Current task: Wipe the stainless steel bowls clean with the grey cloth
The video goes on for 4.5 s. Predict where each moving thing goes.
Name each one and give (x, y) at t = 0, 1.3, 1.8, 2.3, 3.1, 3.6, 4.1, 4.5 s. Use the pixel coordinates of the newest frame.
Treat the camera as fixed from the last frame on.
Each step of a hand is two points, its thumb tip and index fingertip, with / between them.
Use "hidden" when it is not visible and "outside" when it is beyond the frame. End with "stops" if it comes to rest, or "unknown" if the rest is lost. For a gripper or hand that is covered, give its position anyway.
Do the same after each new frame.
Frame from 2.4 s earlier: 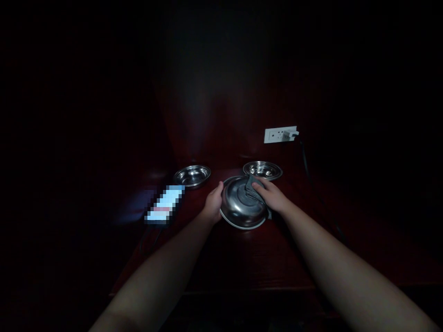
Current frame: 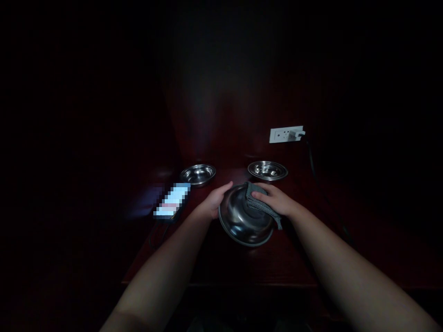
large stainless steel bowl: (246, 215) (247, 195) (250, 191) (247, 188) (247, 186) (247, 188) stops
grey cloth: (262, 203) (265, 194) (267, 191) (265, 185) (267, 184) (267, 188) (268, 193) (266, 193)
left hand: (234, 182)/(245, 191) (235, 181)/(239, 177) (237, 182)/(242, 178) (234, 181)/(240, 178) stops
right hand: (252, 193)/(248, 189) (263, 175)/(257, 180) (267, 173)/(268, 176) (271, 173)/(263, 175) (269, 174)/(261, 177) (269, 179)/(263, 179) (270, 181)/(264, 176) (268, 176)/(263, 177)

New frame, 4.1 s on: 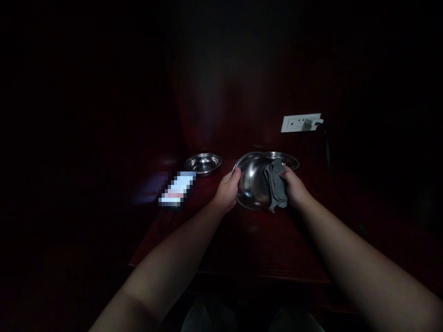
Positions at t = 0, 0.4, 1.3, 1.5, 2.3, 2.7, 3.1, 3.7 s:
large stainless steel bowl: (255, 182) (255, 182) (254, 195) (255, 198) (259, 189) stops
left hand: (240, 167)/(247, 170) (239, 167)/(246, 170) (240, 172)/(253, 179) (242, 169)/(251, 175) (238, 170)/(246, 175) stops
right hand: (279, 173)/(273, 167) (278, 167)/(272, 168) (268, 174)/(262, 170) (266, 175)/(259, 171) (275, 165)/(276, 169) (275, 166)/(277, 171) (270, 170)/(277, 170) (276, 166)/(277, 169)

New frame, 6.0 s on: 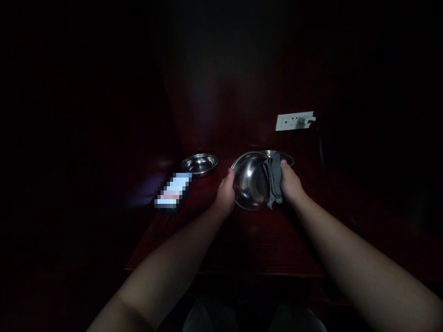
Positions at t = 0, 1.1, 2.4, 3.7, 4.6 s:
left hand: (229, 169)/(237, 170) (229, 169)/(237, 170) (249, 178)/(249, 172) (245, 173)/(249, 174) (247, 177)/(250, 174)

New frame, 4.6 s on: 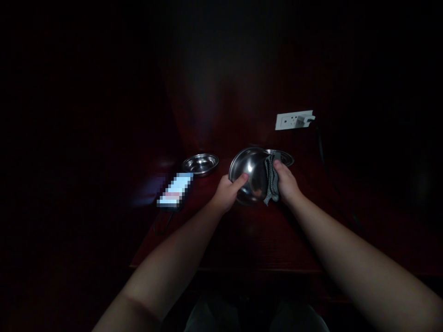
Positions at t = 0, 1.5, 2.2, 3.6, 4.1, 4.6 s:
left hand: (247, 176)/(250, 173) (233, 168)/(239, 169) (234, 169)/(240, 173) (220, 168)/(228, 167) (225, 167)/(233, 165) unknown
right hand: (276, 162)/(267, 163) (271, 165)/(265, 164) stops

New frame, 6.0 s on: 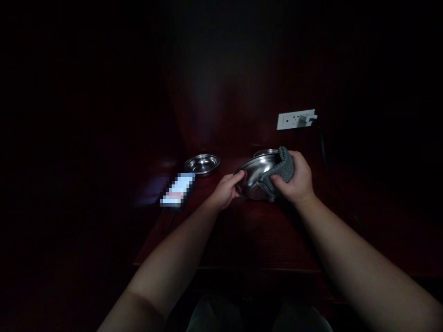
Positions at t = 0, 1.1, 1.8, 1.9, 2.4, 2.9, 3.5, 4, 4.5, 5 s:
large stainless steel bowl: (261, 177) (261, 171) (264, 169) (263, 169) (261, 165) (260, 166) (261, 172) stops
grey cloth: (278, 172) (281, 172) (286, 166) (286, 166) (284, 161) (278, 161) (281, 169) (280, 171) (276, 171) (275, 172)
left hand: (244, 173)/(248, 178) (233, 166)/(243, 168) (239, 167)/(248, 173) (239, 167)/(249, 172) (237, 165)/(248, 168) (237, 165)/(248, 170) (240, 168)/(250, 179) (239, 167)/(248, 180) (236, 167)/(246, 176) (234, 165)/(245, 172)
right hand: (270, 176)/(281, 154) (280, 169)/(283, 153) (297, 159)/(288, 158) (297, 159)/(288, 157) (287, 160)/(289, 152) (289, 162)/(282, 145) (283, 163)/(283, 149) (283, 163)/(279, 151) (278, 165)/(277, 152) (266, 174)/(280, 148)

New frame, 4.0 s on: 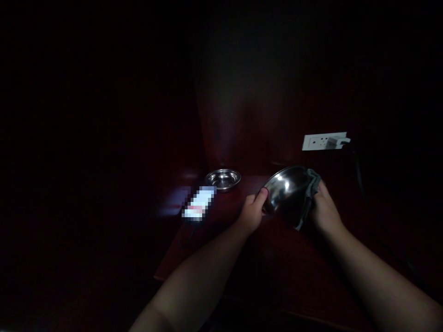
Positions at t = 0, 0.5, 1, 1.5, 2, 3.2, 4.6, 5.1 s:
grey cloth: (309, 195) (305, 195) (304, 196) (308, 199) (312, 202) (315, 202) stops
left hand: (265, 188)/(273, 201) (261, 186)/(271, 196) (259, 185)/(269, 192) (261, 186)/(270, 193) (263, 187)/(273, 191) (265, 192)/(276, 196) (271, 197)/(279, 205) (268, 192)/(277, 202)
right hand: (313, 187)/(308, 174) (308, 189)/(306, 174) (293, 197)/(310, 171) unknown

